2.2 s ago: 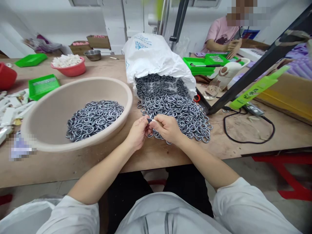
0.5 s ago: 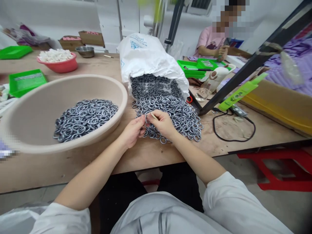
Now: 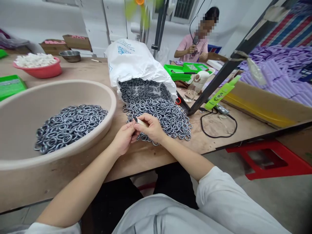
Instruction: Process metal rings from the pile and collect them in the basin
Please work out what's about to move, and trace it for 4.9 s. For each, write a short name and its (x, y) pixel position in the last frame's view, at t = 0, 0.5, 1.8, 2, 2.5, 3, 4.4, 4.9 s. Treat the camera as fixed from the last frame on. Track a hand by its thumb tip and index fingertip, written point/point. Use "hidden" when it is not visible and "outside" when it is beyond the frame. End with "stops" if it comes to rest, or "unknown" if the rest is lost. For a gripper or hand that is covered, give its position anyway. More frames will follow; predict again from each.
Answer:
left hand: (142, 122)/(137, 130) (136, 118)/(133, 127) (140, 120)/(140, 129) (141, 119)/(139, 131) (138, 119)/(134, 127) (139, 121)/(133, 127) (139, 121)/(137, 127) (141, 122)/(138, 130)
right hand: (133, 125)/(135, 123) (134, 127)/(141, 130) (136, 119)/(139, 124) (137, 120)/(138, 122) (138, 120)/(143, 126) (134, 126)/(141, 132) (135, 120)/(139, 128) (134, 124)/(136, 123)

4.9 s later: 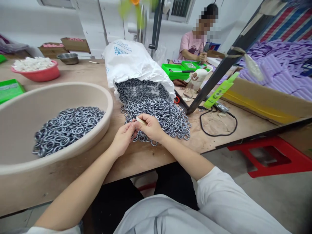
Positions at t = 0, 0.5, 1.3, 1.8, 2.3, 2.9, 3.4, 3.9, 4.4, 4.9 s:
small cream-colored flat tool: (141, 121) (144, 117) (148, 114) (144, 116) (142, 121) (141, 121) (139, 118) (137, 125) (146, 117) (141, 119)
handful of gray metal rings: (134, 125) (134, 127) (128, 128) (126, 130) (134, 125) (134, 123) (132, 129) (131, 129) (128, 129) (132, 128)
left hand: (139, 122)/(136, 130) (138, 120)/(135, 129) (134, 120)/(133, 127) (129, 122)/(133, 120) (139, 123)/(135, 130) (138, 121)/(135, 130) (137, 120)/(135, 130) (134, 122)/(132, 128) (134, 121)/(135, 125) (134, 118)/(135, 126)
right hand: (131, 124)/(134, 123) (137, 116)/(137, 122) (142, 116)/(147, 118) (143, 117)/(143, 118) (134, 120)/(141, 126) (131, 123)/(134, 124) (135, 118)/(135, 123) (132, 127)/(139, 132) (140, 117)/(145, 118) (133, 119)/(137, 125)

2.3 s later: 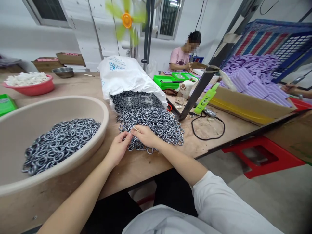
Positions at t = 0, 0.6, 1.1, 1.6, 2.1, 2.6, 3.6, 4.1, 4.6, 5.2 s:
small cream-colored flat tool: (137, 130) (137, 130) (135, 128) (133, 134) (141, 126) (136, 128) (139, 126) (140, 125) (136, 135) (138, 133)
handful of gray metal rings: (130, 135) (130, 133) (128, 139) (127, 139) (124, 139) (128, 138) (130, 142) (121, 139) stops
left hand: (135, 133)/(131, 139) (133, 131)/(131, 140) (132, 130)/(130, 140) (130, 131)/(128, 138) (130, 131)/(131, 135) (129, 128)/(130, 135) (133, 132)/(131, 143) (123, 130)/(126, 132) (122, 128)/(123, 129) (120, 125)/(121, 133)
right hand: (130, 130)/(137, 136) (127, 133)/(130, 134) (130, 129)/(131, 133) (128, 137)/(134, 142) (136, 127)/(140, 127) (129, 129)/(133, 134) (138, 123)/(144, 129) (136, 129)/(138, 132) (132, 137)/(134, 137) (134, 136)/(137, 136)

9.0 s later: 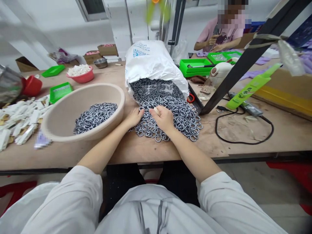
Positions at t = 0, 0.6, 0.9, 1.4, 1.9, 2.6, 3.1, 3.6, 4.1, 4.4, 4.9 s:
small cream-colored flat tool: (157, 111) (157, 111) (157, 111) (156, 111) (157, 111) (153, 115) (151, 116) (147, 121) (151, 118) (155, 113) (151, 115)
handful of gray metal rings: hidden hidden hidden hidden hidden (147, 117) (145, 117) (141, 121) (137, 115) (136, 117) (142, 118)
left hand: (144, 109)/(144, 109) (130, 132)/(133, 129) (140, 114)/(141, 115) (141, 111)/(143, 109) (142, 115)/(143, 115) (147, 119)/(148, 122) (147, 116)/(146, 123) (143, 112)/(141, 120) (138, 109)/(140, 111) (137, 112)/(139, 114) (146, 113)/(144, 121)
right hand: (149, 109)/(156, 116) (150, 108)/(158, 117) (150, 109)/(158, 117) (148, 109)/(155, 117) (149, 110)/(156, 117) (144, 116)/(147, 119) (143, 116)/(146, 119) (139, 123)/(148, 126) (145, 121)/(151, 121) (148, 116)/(150, 119) (142, 116)/(143, 118)

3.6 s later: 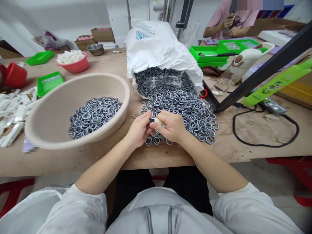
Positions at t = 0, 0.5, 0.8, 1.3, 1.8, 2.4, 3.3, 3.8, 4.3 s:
small cream-colored flat tool: (158, 122) (160, 116) (165, 111) (163, 114) (158, 119) (158, 118) (163, 116) (162, 117) (157, 119)
handful of gray metal rings: (151, 121) (145, 113) (143, 116) (152, 118) (151, 120) (152, 118) (143, 116) (154, 116) (151, 120)
left hand: (154, 110)/(151, 120) (146, 106)/(148, 108) (144, 109)/(147, 112) (158, 112)/(154, 121) (155, 112)/(150, 120) (156, 115)/(150, 121) (145, 112)/(148, 110) (157, 112)/(153, 122) (155, 113)/(150, 121)
right hand: (150, 124)/(159, 127) (153, 119)/(160, 119) (157, 114)/(159, 118) (153, 116)/(152, 117) (152, 122)/(159, 126) (152, 119)/(161, 127) (157, 118)/(163, 122) (152, 118)/(155, 114) (152, 120)/(158, 126)

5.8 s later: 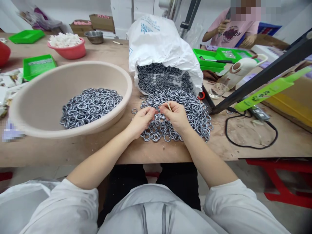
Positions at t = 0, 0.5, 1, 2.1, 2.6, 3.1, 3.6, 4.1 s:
small cream-colored flat tool: (169, 107) (163, 112) (159, 117) hidden (159, 113) (156, 118) (160, 111) (165, 108)
handful of gray metal rings: (155, 112) (157, 111) (151, 118) (154, 119) (141, 113) (140, 114) (142, 114) (152, 118)
left hand: (158, 107)/(155, 114) (162, 110)/(157, 118) (157, 105)/(152, 115) (159, 109)/(155, 120) (142, 104)/(145, 104) (144, 101)/(145, 106) (146, 106)/(145, 105) (160, 109)/(156, 120)
right hand: (158, 107)/(160, 109) (156, 113)/(156, 111) (151, 118)/(160, 123) (164, 100)/(169, 113) (156, 114)/(157, 115) (152, 119)/(155, 118) (156, 112)/(158, 116) (158, 107)/(153, 112)

